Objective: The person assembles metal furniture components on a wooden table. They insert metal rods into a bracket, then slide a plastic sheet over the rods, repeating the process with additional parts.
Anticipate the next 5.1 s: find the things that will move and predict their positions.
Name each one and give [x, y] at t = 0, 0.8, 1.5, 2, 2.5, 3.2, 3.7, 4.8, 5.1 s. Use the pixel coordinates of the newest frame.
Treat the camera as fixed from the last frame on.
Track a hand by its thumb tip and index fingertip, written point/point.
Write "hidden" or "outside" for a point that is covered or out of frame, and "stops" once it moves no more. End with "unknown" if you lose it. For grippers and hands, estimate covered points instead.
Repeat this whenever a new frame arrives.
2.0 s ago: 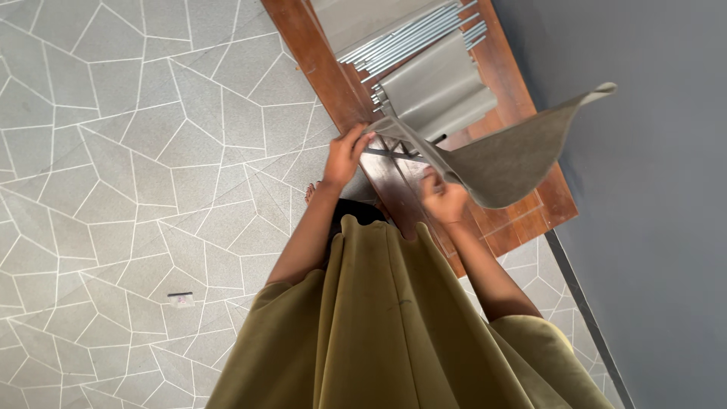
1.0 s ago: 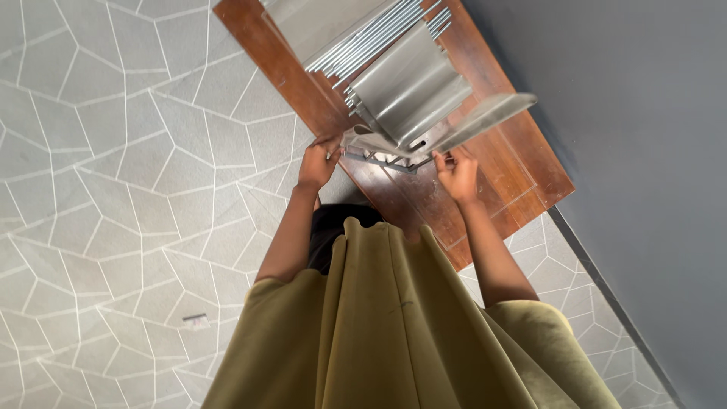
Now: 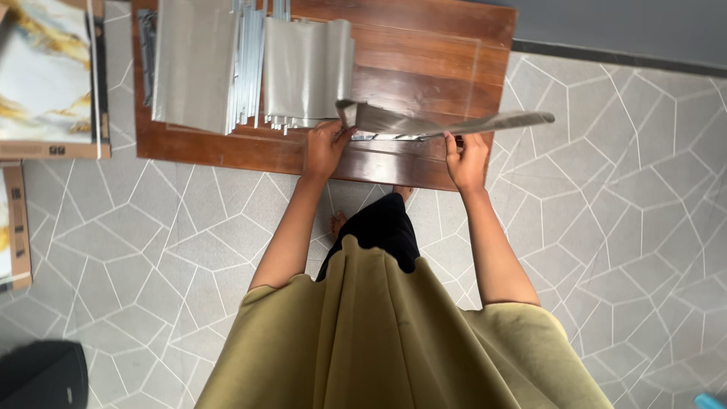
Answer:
grey sheet shelf with metal rods and bracket: [423, 125] [403, 144] [394, 148] [391, 156] [394, 154] [395, 152] [398, 140] [433, 140] [433, 140]
left hand: [353, 130]/[350, 126] [358, 144]/[362, 130] [360, 139]/[361, 133] [361, 150]/[362, 137] [366, 141]/[363, 134] [372, 151]/[363, 128] [367, 150]/[350, 120] [141, 179]/[139, 172] [108, 136]/[108, 130]
right hand: [448, 134]/[452, 128] [450, 143]/[448, 135] [457, 141]/[457, 135] [449, 149]/[452, 139] [454, 152]/[454, 143] [450, 154]/[459, 134] [399, 168]/[397, 175] [155, 168]/[159, 177] [128, 129]/[132, 134]

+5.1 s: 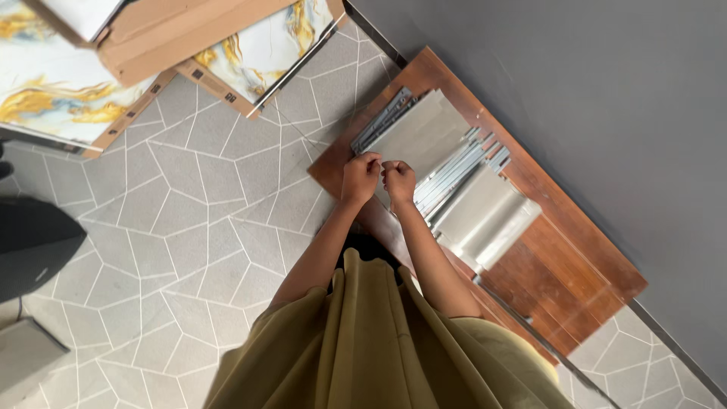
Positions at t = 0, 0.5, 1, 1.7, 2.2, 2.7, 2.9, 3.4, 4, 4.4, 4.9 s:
grey sheet shelf with metal rods and bracket: [536, 335] [536, 335] [536, 335] [536, 335] [536, 335] [536, 335] [536, 335] [510, 322] [516, 319] [529, 337] [545, 334]
grey plastic side bracket: [382, 119] [382, 119] [393, 98] [479, 146] [515, 332] outside outside outside outside outside outside
left hand: [377, 161]/[379, 155] [376, 118]/[379, 117] [372, 118]/[374, 113] [419, 142]/[414, 154] [467, 290]/[473, 276] [541, 335]/[542, 324] [561, 363]/[558, 350] [523, 351]/[538, 338] outside/[626, 402] outside outside
right hand: [386, 162]/[383, 165] [383, 121]/[384, 125] [385, 116]/[387, 123] [459, 160]/[453, 158] [551, 363]/[543, 356] outside outside [589, 404]/[590, 385] outside outside outside

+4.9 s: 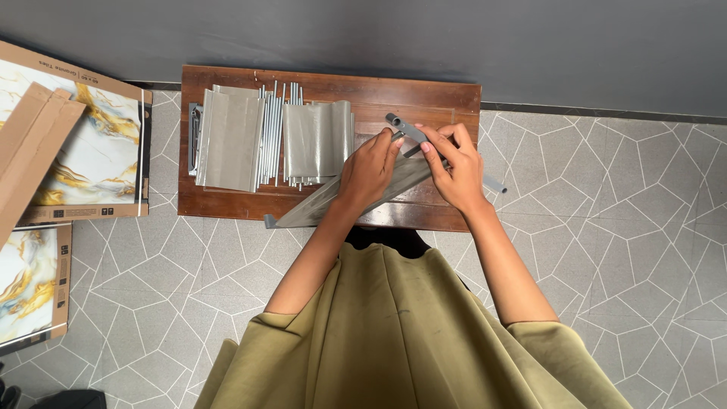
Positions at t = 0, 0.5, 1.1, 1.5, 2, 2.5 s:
grey sheet shelf with metal rods and bracket: [392, 177] [407, 191] [424, 191] [406, 195] [407, 191] [400, 196]
grey plastic side bracket: [446, 152] [458, 170] [444, 201] [418, 204] [418, 198] [428, 185]
left hand: [399, 140]/[391, 140] [402, 163]/[397, 170] [396, 196]/[398, 193] [380, 189]/[384, 180] [375, 190]/[374, 176] [399, 192]/[400, 177]
right hand: [422, 145]/[419, 126] [427, 164]/[420, 147] [423, 204]/[407, 185] [401, 200]/[390, 181] [402, 199]/[401, 187] [402, 192]/[404, 184]

